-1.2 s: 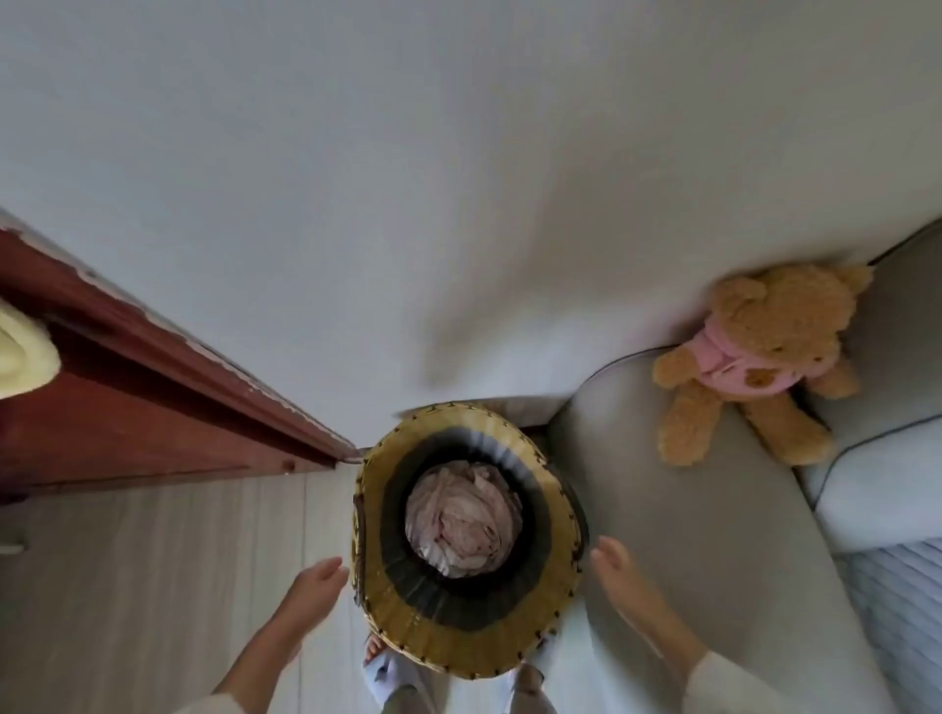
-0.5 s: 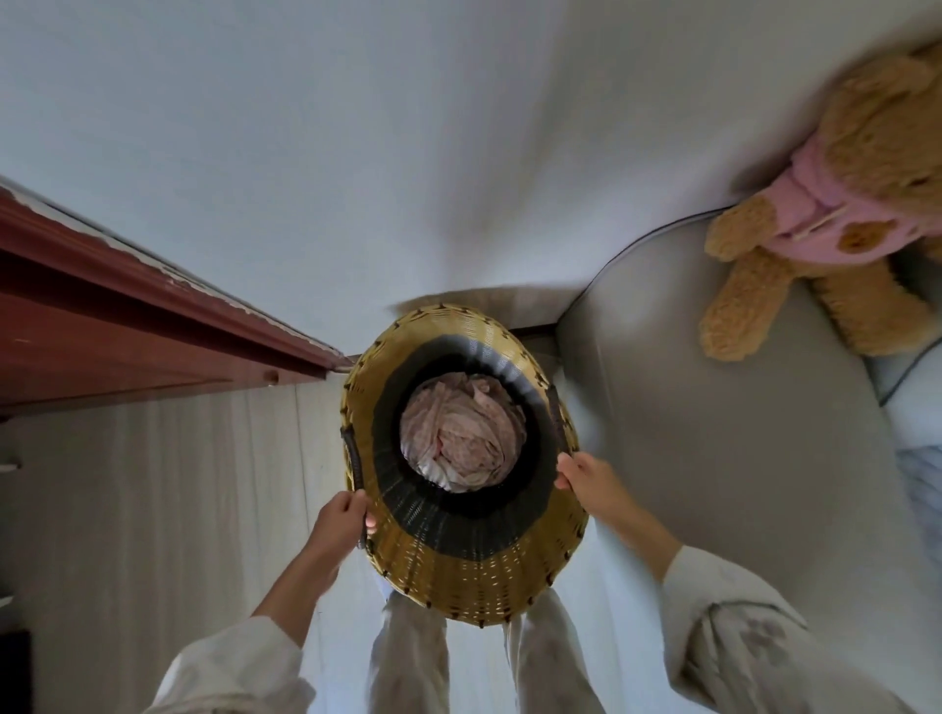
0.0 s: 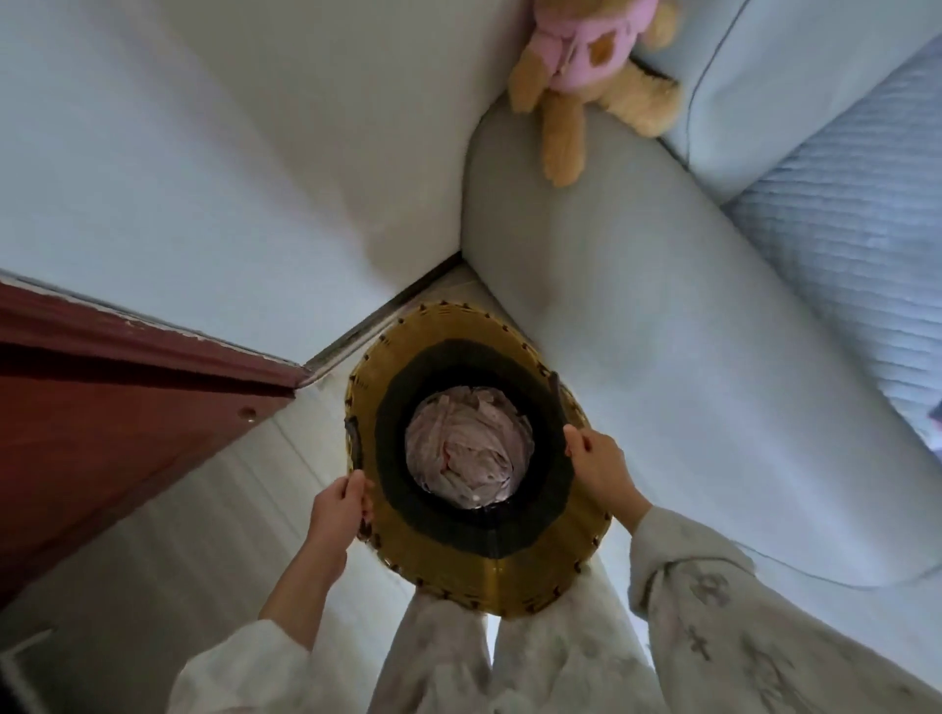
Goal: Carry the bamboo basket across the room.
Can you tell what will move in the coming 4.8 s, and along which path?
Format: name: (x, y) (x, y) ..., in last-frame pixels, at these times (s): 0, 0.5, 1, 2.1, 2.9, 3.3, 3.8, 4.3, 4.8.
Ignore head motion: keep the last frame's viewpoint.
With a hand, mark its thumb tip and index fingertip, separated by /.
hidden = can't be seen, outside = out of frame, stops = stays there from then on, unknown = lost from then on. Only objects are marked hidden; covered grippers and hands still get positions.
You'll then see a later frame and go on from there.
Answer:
woven bamboo basket with pink clothes: (471, 455) (618, 599) outside outside outside outside outside outside outside
left hand: (360, 470)/(375, 494) (520, 553)/(522, 588) outside outside outside outside outside outside outside
right hand: (566, 423)/(563, 454) (718, 632)/(695, 663) outside outside outside outside outside outside outside

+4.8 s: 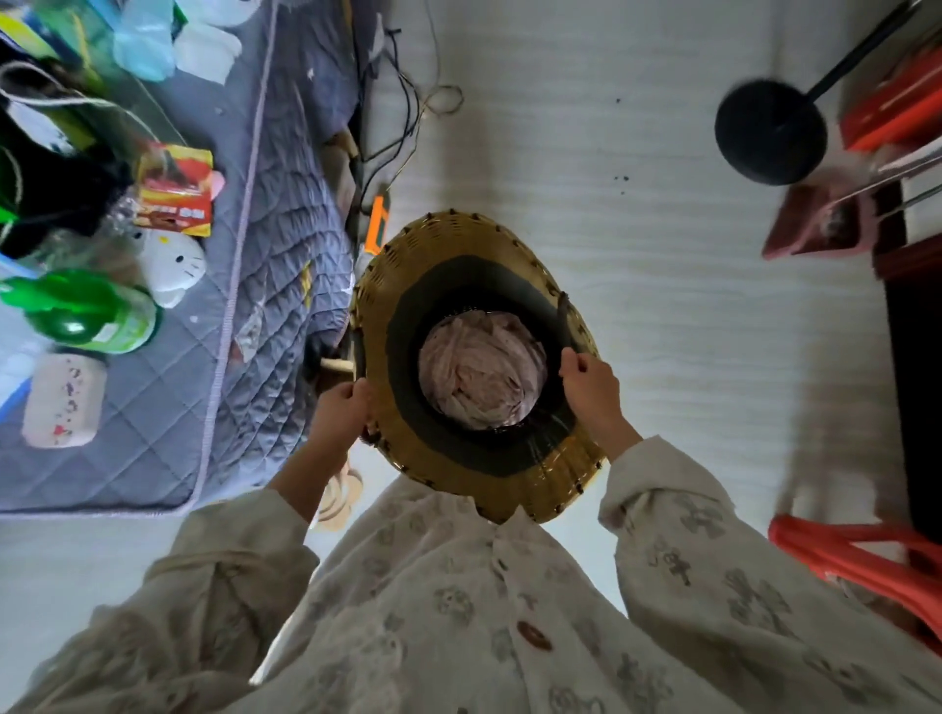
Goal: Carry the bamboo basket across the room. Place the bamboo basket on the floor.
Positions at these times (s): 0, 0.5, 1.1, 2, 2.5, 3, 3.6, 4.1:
woven bamboo basket with pink clothes: (478, 368) (500, 221) (562, 26) outside outside outside outside outside
left hand: (366, 381)/(378, 401) (403, 234)/(413, 245) (469, 49)/(487, 54) outside outside outside outside outside
right hand: (566, 348)/(561, 381) (591, 198)/(581, 227) (641, 22)/(640, 43) outside outside outside outside outside

